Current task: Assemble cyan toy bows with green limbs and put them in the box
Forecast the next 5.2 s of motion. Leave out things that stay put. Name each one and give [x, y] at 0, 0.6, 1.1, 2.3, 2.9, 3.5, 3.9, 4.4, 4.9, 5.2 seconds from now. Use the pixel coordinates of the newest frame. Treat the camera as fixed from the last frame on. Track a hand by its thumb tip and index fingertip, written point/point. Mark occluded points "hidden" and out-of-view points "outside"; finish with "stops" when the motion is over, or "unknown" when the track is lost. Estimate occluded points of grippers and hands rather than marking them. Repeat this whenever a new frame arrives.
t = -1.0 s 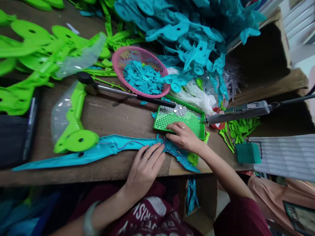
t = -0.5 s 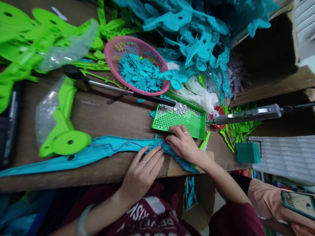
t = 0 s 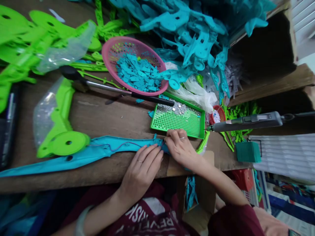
left hand: [158, 160]/[164, 152] [158, 160]/[163, 154] [159, 159]/[163, 153] [164, 154]/[165, 153] [164, 150]/[161, 152] [161, 150]/[167, 152] [162, 153]/[166, 152] [165, 153]/[163, 155] stops
right hand: [168, 143]/[165, 142] [161, 145]/[160, 144] [163, 147]/[164, 148] [168, 152]/[163, 154] [171, 153]/[166, 151] [178, 154]/[176, 156] [173, 148]/[173, 149] [170, 145]/[169, 147] [172, 144]/[172, 146] [172, 145]/[172, 147]

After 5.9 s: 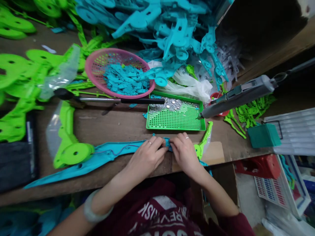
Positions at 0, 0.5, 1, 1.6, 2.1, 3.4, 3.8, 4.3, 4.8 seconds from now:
right hand: [171, 143]/[168, 145] [174, 145]/[173, 143] [173, 145]/[171, 151] [171, 147]/[170, 149] [172, 146]/[170, 145] [171, 145]/[169, 148] [169, 152]/[167, 149] [171, 153]/[171, 153] [185, 158]/[181, 153]

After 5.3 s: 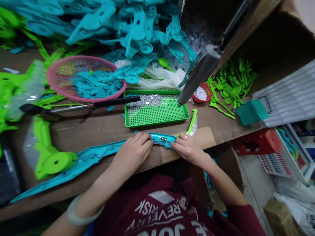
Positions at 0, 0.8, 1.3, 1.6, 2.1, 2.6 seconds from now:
left hand: [151, 144]/[151, 145] [158, 152]/[162, 146] [154, 142]/[154, 143] [152, 142]/[156, 144] [165, 151]/[167, 144] [164, 149]/[167, 145]
right hand: [172, 146]/[171, 147] [169, 138]/[169, 141] [169, 140]/[169, 143] [171, 140]/[169, 143] stops

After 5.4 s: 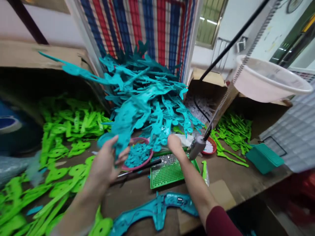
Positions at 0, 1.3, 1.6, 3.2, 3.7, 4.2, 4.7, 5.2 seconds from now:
cyan bow cover shell: hidden outside [120, 185] hidden hidden outside outside outside
tiny green plastic piece: hidden hidden hidden hidden hidden hidden [153, 171] [146, 200]
right hand: [166, 138]/[166, 138] [173, 136]/[171, 136] [160, 225]/[153, 224] unknown

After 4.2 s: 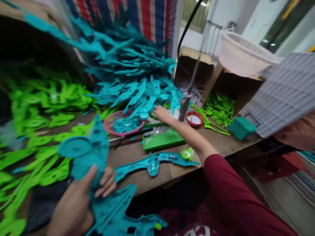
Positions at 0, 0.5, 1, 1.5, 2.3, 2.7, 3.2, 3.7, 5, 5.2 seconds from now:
cyan bow cover shell: [111, 210] [115, 200] [126, 191] [128, 199] [130, 138] [134, 150] [132, 169] [138, 131] [136, 166] [132, 168]
tiny green plastic piece: hidden [142, 126] [135, 137] [134, 142] hidden hidden hidden hidden hidden hidden
left hand: [107, 159]/[106, 182] [117, 162]/[120, 184] [129, 158]/[130, 178] [131, 163]/[133, 182] [115, 130]/[121, 127] [146, 152]/[145, 152] [140, 186]/[143, 186] [146, 178]/[145, 172] [181, 211]/[183, 209] [178, 208]/[181, 206]
right hand: [145, 133]/[145, 127] [142, 121]/[141, 121] [142, 144]/[133, 145] [142, 147]/[131, 146] [157, 153]/[149, 137] [164, 151]/[155, 148] [160, 163]/[151, 157] [165, 141]/[158, 132] [162, 160]/[153, 152] [162, 161]/[156, 152]

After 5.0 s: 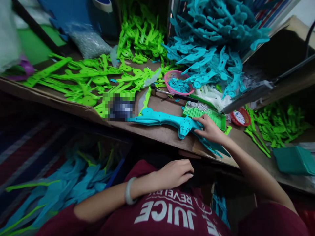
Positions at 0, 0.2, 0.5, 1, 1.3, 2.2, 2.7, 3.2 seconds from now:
cyan bow cover shell: [172, 121] [169, 120] [175, 121] [177, 122] [181, 123] [177, 124] [175, 125] [178, 125]
gray electric screwdriver: [248, 96] [248, 96] [248, 96] [258, 96] [250, 83] [232, 88] hidden hidden
left hand: [191, 176]/[193, 176] [191, 172]/[193, 173] [188, 149]/[194, 144] [184, 137]/[193, 133] [190, 139]/[197, 132] [186, 138]/[194, 135] [186, 139]/[193, 135] [186, 136]/[193, 135]
right hand: [193, 130]/[190, 119] [193, 131]/[191, 121] [198, 131]/[197, 122] [244, 105]/[241, 100] [230, 99]/[231, 93] [218, 94]/[221, 94] unknown

